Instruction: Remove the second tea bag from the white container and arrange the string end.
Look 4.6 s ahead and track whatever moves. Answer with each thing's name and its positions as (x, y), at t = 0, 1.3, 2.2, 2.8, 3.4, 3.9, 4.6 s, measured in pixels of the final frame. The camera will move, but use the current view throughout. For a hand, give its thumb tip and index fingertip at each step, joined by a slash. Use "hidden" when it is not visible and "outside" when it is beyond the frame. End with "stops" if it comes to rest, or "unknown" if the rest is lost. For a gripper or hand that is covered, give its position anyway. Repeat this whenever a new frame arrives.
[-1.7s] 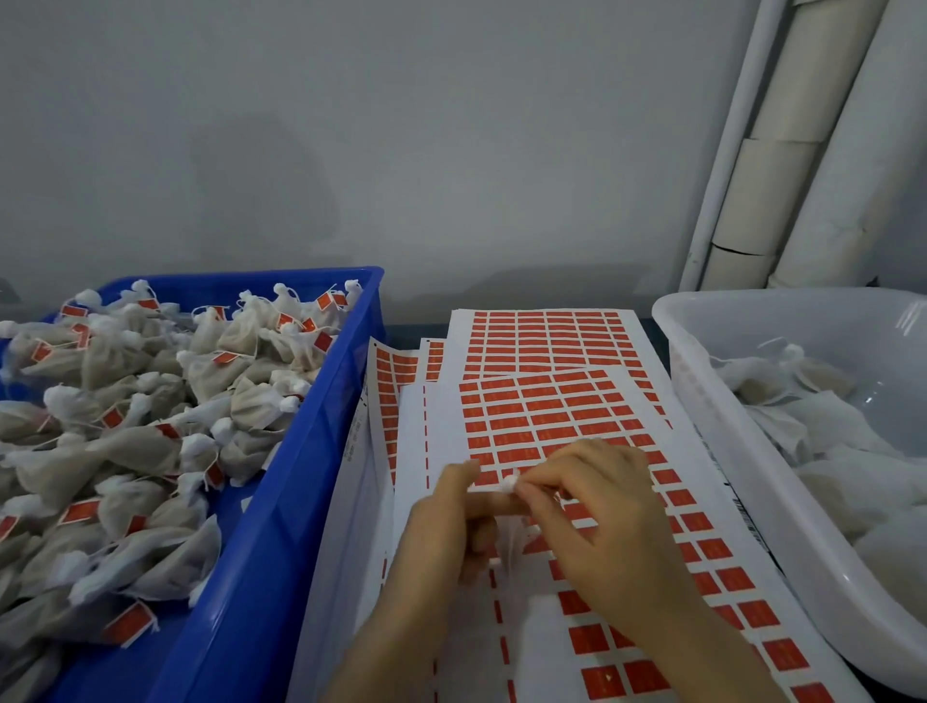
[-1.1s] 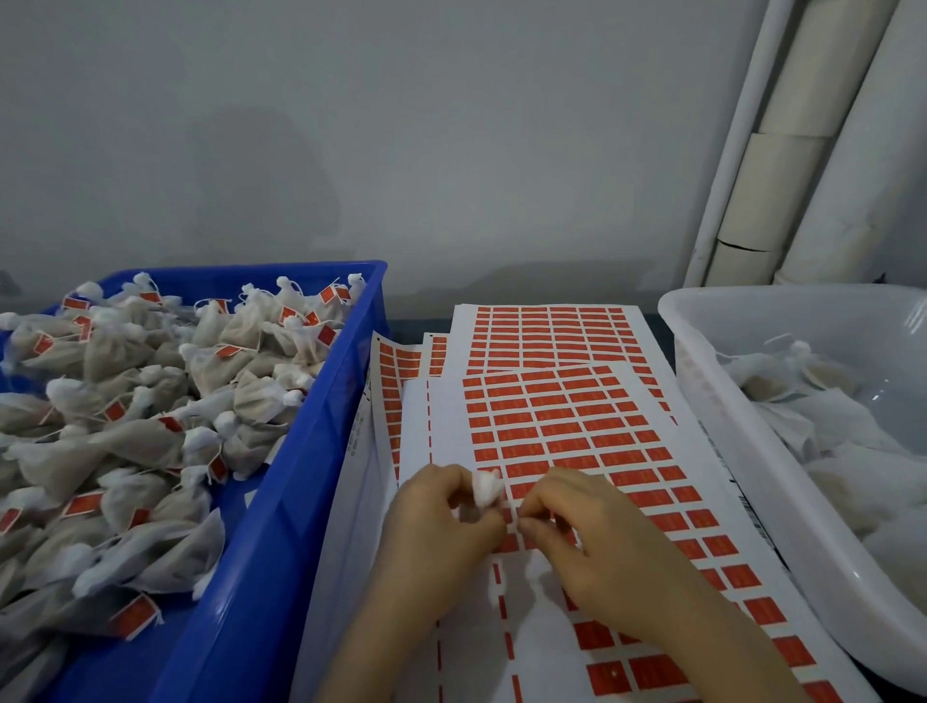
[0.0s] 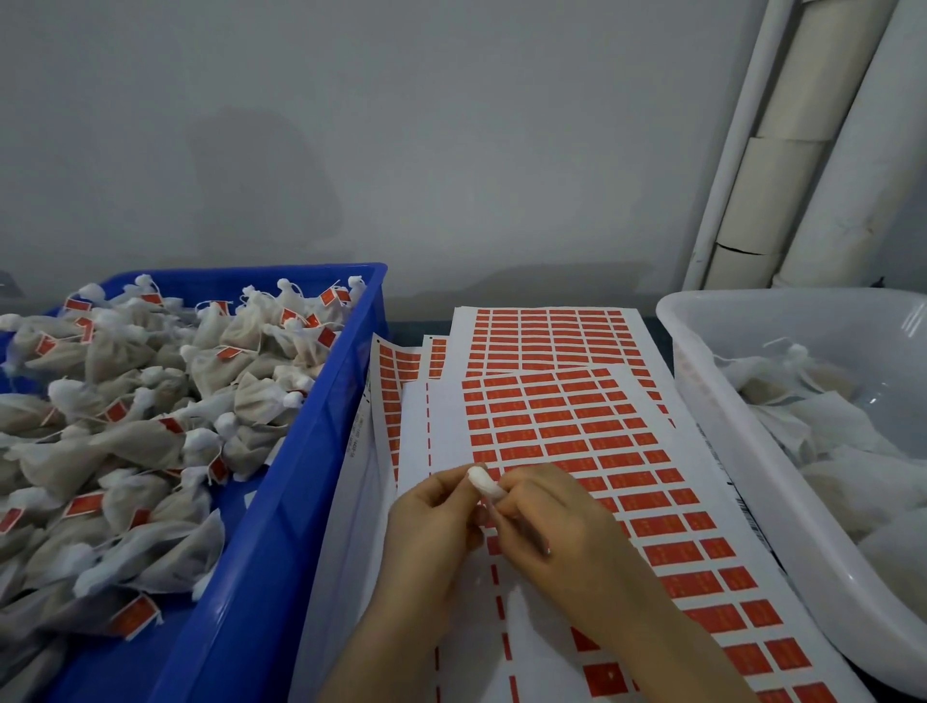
white drawstring tea bag: (488, 490) (519, 544) (506, 523) (517, 541) (521, 554) (514, 547) (519, 553)
left hand: (483, 466)/(489, 462) (486, 468)/(495, 482) (486, 467)/(502, 463) (513, 495)/(526, 494) (514, 500)/(532, 500) (504, 475)/(515, 487) (513, 473)/(519, 471)
right hand: (489, 527)/(493, 509) (502, 492)/(515, 498) (508, 482)/(497, 487) (523, 489)/(515, 480) (522, 472)/(504, 473) (510, 487)/(514, 482) (516, 476)/(518, 473)

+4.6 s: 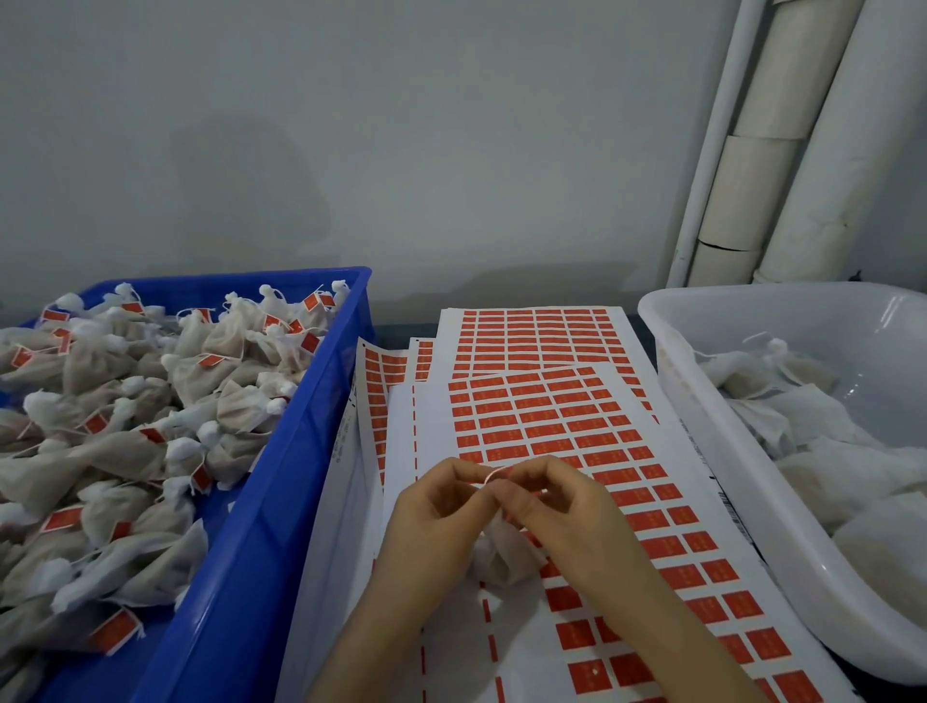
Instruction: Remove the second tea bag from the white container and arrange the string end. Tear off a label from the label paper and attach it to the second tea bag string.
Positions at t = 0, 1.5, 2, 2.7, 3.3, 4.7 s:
white drawstring tea bag: (503, 552) (488, 531) (482, 534) (511, 514) (503, 556) (437, 609)
left hand: (497, 473)/(502, 471) (481, 472)/(485, 468) (473, 461)/(485, 459) (535, 509)/(543, 464) (514, 486)/(513, 481) (438, 485)/(442, 509)
right hand: (498, 476)/(501, 473) (509, 486)/(499, 485) (521, 464)/(519, 466) (551, 464)/(559, 447) (544, 448)/(553, 413) (459, 548)/(505, 445)

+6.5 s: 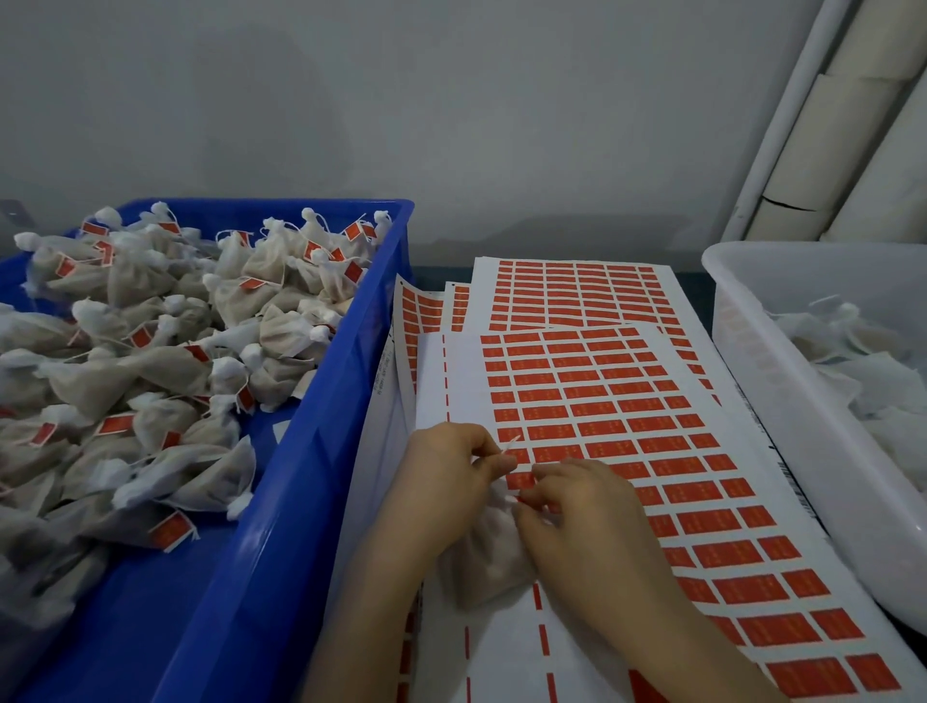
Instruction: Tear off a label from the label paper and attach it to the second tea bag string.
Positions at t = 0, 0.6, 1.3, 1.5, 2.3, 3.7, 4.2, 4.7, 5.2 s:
white drawstring tea bag: (487, 554) (483, 572) (495, 586) (487, 590) (479, 606) (498, 616) (502, 611) stops
sheet of red labels: (605, 486) (605, 486) (610, 500) (612, 499) (617, 500) (644, 500) (635, 484) stops
left hand: (511, 453)/(505, 449) (508, 474)/(507, 445) (485, 480)/(469, 472) (471, 481)/(469, 484) (466, 483)/(472, 493) (532, 495)/(540, 516) (512, 482)/(532, 506) (516, 480)/(531, 505) (513, 480)/(525, 494)
right hand: (500, 485)/(505, 462) (498, 500)/(499, 476) (522, 520)/(529, 502) (525, 513)/(536, 497) (529, 497)/(536, 519) (535, 518)/(543, 463) (563, 517)/(552, 463) (566, 506)/(550, 479) (579, 508)/(564, 486)

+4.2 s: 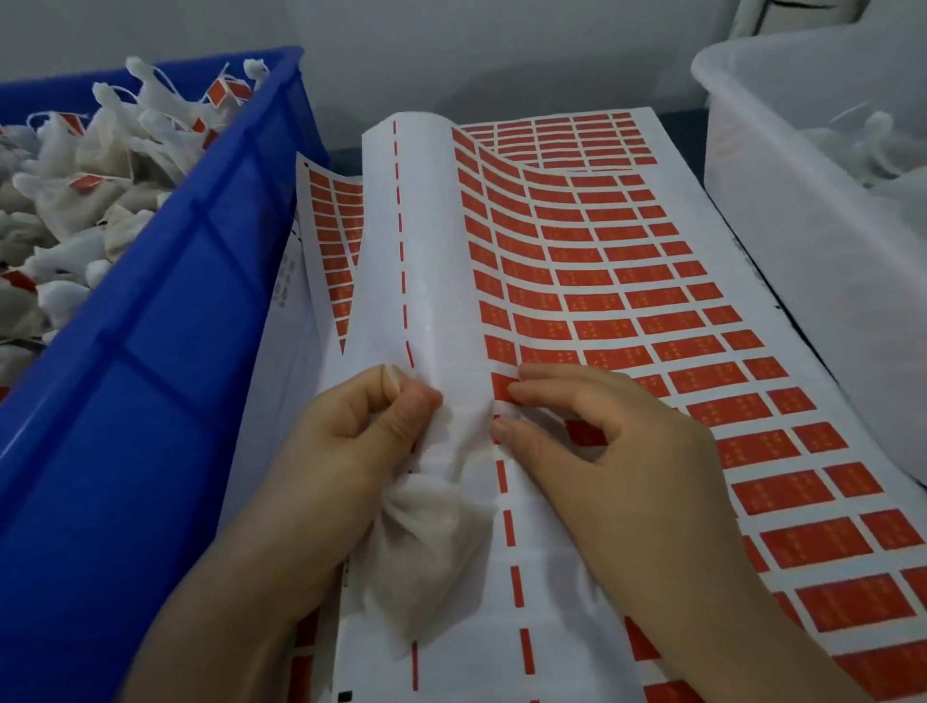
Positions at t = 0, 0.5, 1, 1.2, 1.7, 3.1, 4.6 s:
white drawstring tea bag: (417, 558) (426, 554) (426, 555) (426, 554) (425, 553) (465, 470) (478, 482)
small red label: hidden hidden hidden hidden hidden (650, 179) (482, 303)
sheet of red labels: (597, 370) (596, 361) (595, 364) (593, 363) (593, 363) (567, 349) (567, 349)
left hand: (422, 389)/(458, 418) (429, 386)/(460, 415) (425, 387)/(455, 402) (420, 384)/(451, 406) (422, 383)/(455, 396) (479, 294)/(501, 296) (478, 316)/(511, 291)
right hand: (495, 427)/(490, 358) (496, 411)/(485, 379) (511, 412)/(496, 385) (518, 401)/(512, 378) (500, 389)/(513, 401) (650, 160)/(632, 139) (498, 299)/(505, 225)

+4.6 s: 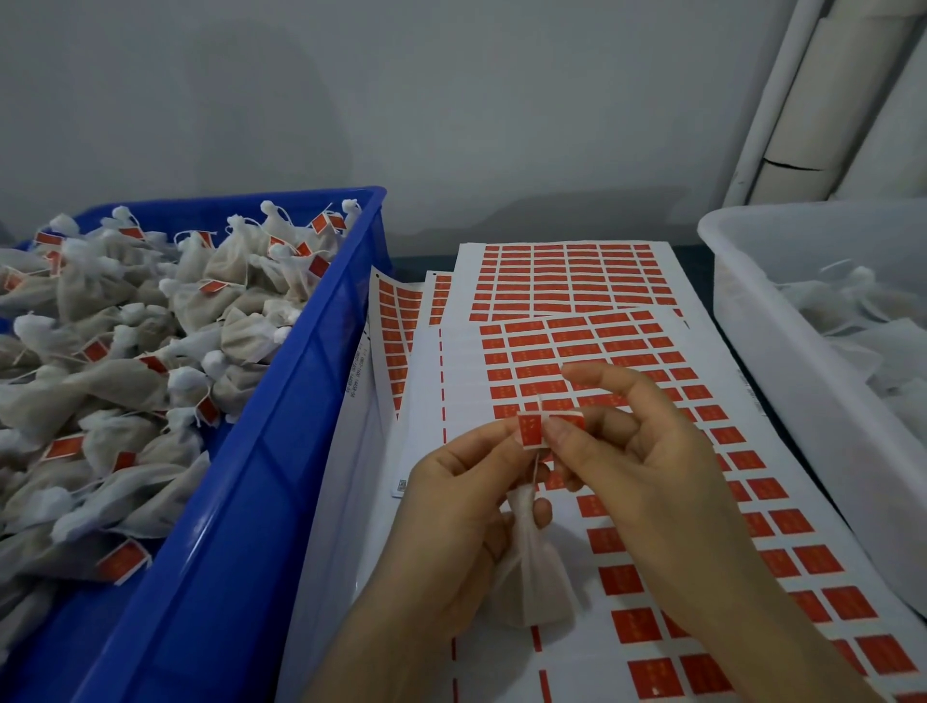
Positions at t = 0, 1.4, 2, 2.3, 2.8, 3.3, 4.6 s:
small red label: (539, 431) (536, 434) (542, 431) (563, 427) (559, 433) (516, 423) (519, 423)
left hand: (536, 441)/(559, 418) (557, 447)/(562, 434) (553, 444)/(496, 392) (579, 460)/(576, 405) (557, 459)/(561, 413) (511, 424)/(529, 413) (508, 423)/(526, 413)
right hand: (555, 434)/(559, 373) (559, 437)/(549, 427) (554, 421)/(562, 433) (581, 416)/(566, 422) (558, 424)/(565, 424) (549, 430)/(543, 391) (528, 447)/(534, 420)

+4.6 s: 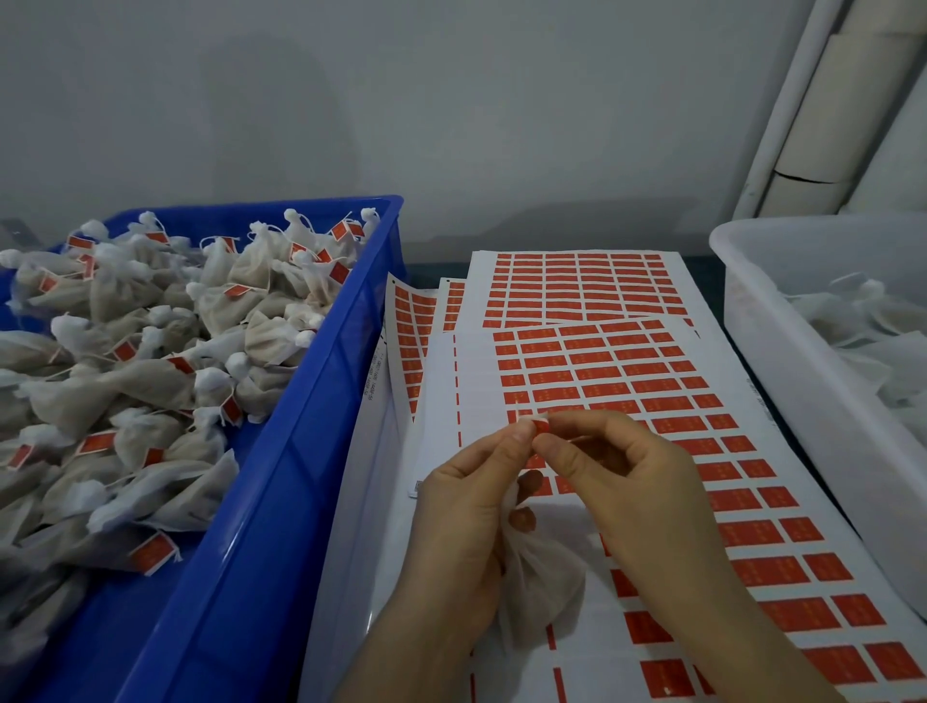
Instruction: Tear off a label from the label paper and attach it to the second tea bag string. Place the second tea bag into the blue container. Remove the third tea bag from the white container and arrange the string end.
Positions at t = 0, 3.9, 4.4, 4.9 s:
white drawstring tea bag: (539, 580) hidden hidden (220, 469)
white drawstring tea bag: hidden outside outside (620, 434)
left hand: (526, 427)/(541, 418) outside outside (634, 374)/(603, 351)

